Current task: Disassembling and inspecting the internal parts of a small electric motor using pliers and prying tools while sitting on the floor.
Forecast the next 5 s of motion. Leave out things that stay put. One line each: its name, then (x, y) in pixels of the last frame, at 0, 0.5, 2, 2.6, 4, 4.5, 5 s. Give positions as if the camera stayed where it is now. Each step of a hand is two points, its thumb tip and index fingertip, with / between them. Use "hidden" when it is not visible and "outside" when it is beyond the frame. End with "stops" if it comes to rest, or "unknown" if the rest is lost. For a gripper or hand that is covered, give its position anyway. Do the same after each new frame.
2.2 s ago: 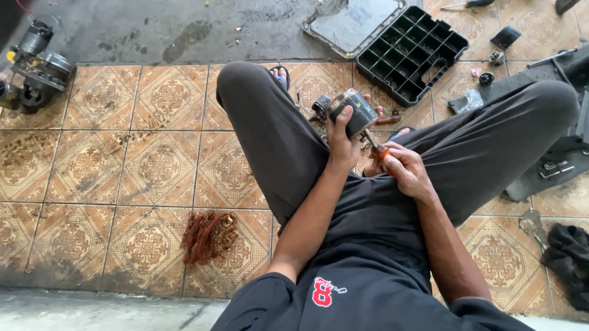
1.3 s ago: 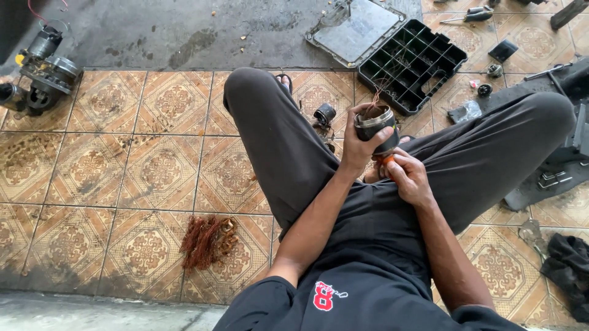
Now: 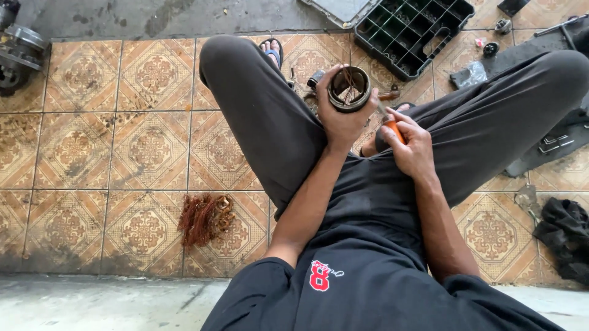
black cylindrical motor housing: (350, 89) (361, 90) (389, 105) (397, 113) (357, 98) stops
orange-handled needle-nose pliers: (389, 120) (421, 112) (416, 128) (468, 127) (424, 128) (387, 138) (384, 136)
left hand: (375, 90)/(334, 67) (381, 97)/(351, 68) (405, 108)/(391, 83) (411, 125)/(396, 91) (362, 83)/(349, 94) (349, 79)/(345, 91) (345, 81)/(343, 92)
right hand: (385, 128)/(390, 140) (415, 116)/(413, 128) (410, 134)/(415, 139) (479, 145)/(457, 153) (439, 131)/(418, 142) (408, 144)/(384, 137) (400, 138)/(383, 134)

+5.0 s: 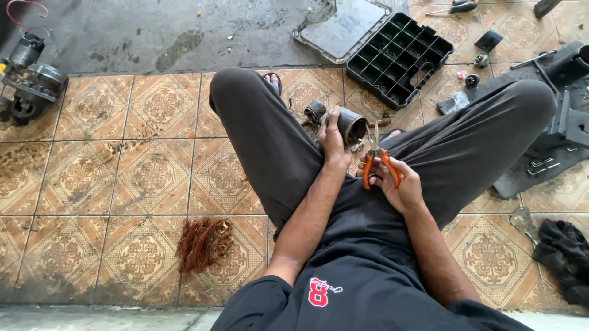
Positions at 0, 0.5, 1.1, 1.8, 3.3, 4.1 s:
black cylindrical motor housing: (350, 126) (350, 126) (350, 125) (352, 125) (362, 133) (365, 140)
orange-handled needle-nose pliers: (376, 155) (376, 155) (373, 163) (375, 164) (381, 157) (398, 166)
left hand: (338, 107)/(337, 117) (340, 107)/(338, 119) (336, 109)/(335, 114) (339, 112)/(354, 106) (359, 117)/(367, 115) (366, 122)/(373, 126)
right hand: (391, 157)/(375, 154) (391, 157)/(377, 162) (391, 160)/(382, 174) (380, 172)/(376, 184) (379, 159)/(391, 166) (399, 171)/(405, 176)

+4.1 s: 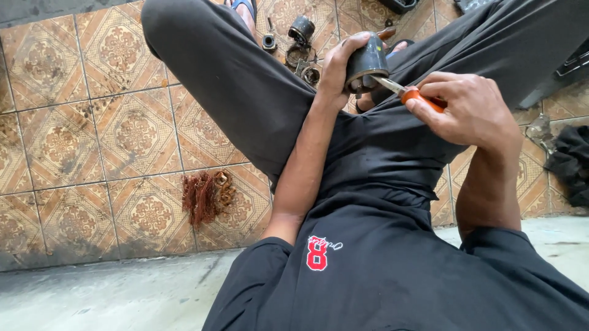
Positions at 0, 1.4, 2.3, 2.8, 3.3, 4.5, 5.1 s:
black cylindrical motor housing: (366, 63) (354, 50) (364, 59) (367, 60) (360, 63) (357, 66) (331, 57)
orange-handled needle-nose pliers: (409, 94) (381, 93) (375, 85) (376, 85) (371, 90) (370, 90) (407, 80)
left hand: (366, 39)/(377, 42) (338, 31)/(338, 30) (361, 32)/(357, 37) (365, 30)/(362, 44) (358, 32)/(358, 40) (345, 38)/(345, 45) (309, 38)/(318, 42)
right hand: (410, 102)/(417, 105) (386, 95)/(380, 117) (371, 88)/(362, 103) (372, 86)/(367, 99) (364, 90)/(369, 103) (366, 91)/(366, 102) (409, 78)/(420, 108)

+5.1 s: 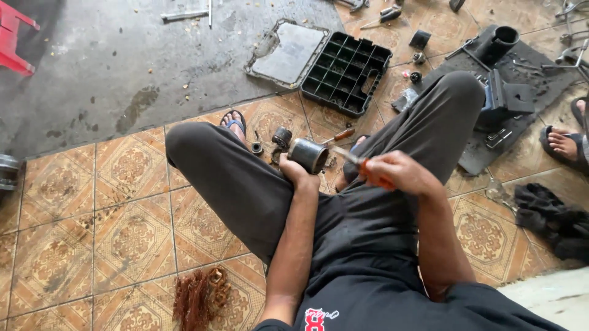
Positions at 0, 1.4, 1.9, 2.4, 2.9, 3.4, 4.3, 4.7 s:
black cylindrical motor housing: (308, 155) (328, 157) (323, 155) (330, 159) (332, 160) (335, 160) (352, 169) (355, 173)
orange-handled needle-nose pliers: (363, 165) (349, 137) (354, 131) (347, 141) (346, 141) (349, 135) (381, 111) (381, 112)
left hand: (290, 145)/(297, 146) (318, 141)/(322, 144) (305, 140)/(311, 140) (319, 137)/(325, 140) (322, 139)/(328, 142) (325, 133)/(331, 142) (364, 150)/(362, 145) (368, 153)/(365, 151)
right hand: (364, 163)/(378, 182) (352, 142)/(363, 156) (356, 140)/(367, 153) (353, 150)/(367, 160) (347, 149)/(366, 163) (350, 136)/(364, 157) (388, 108)/(375, 115) (389, 112)/(381, 124)

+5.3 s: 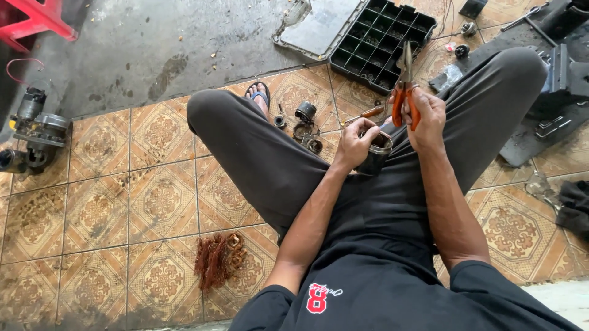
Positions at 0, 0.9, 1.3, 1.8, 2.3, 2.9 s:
orange-handled needle-nose pliers: (405, 88) (388, 94) (390, 92) (386, 92) (380, 96) (379, 98)
left hand: (381, 129)/(381, 129) (378, 125)/(374, 129) (371, 122)/(368, 125) (379, 126)/(374, 129) stops
right hand: (414, 87)/(406, 106) (395, 93)/(390, 116) (385, 103)/(384, 105) (359, 116)/(379, 113) (360, 127)/(376, 118) (361, 122)/(377, 117)

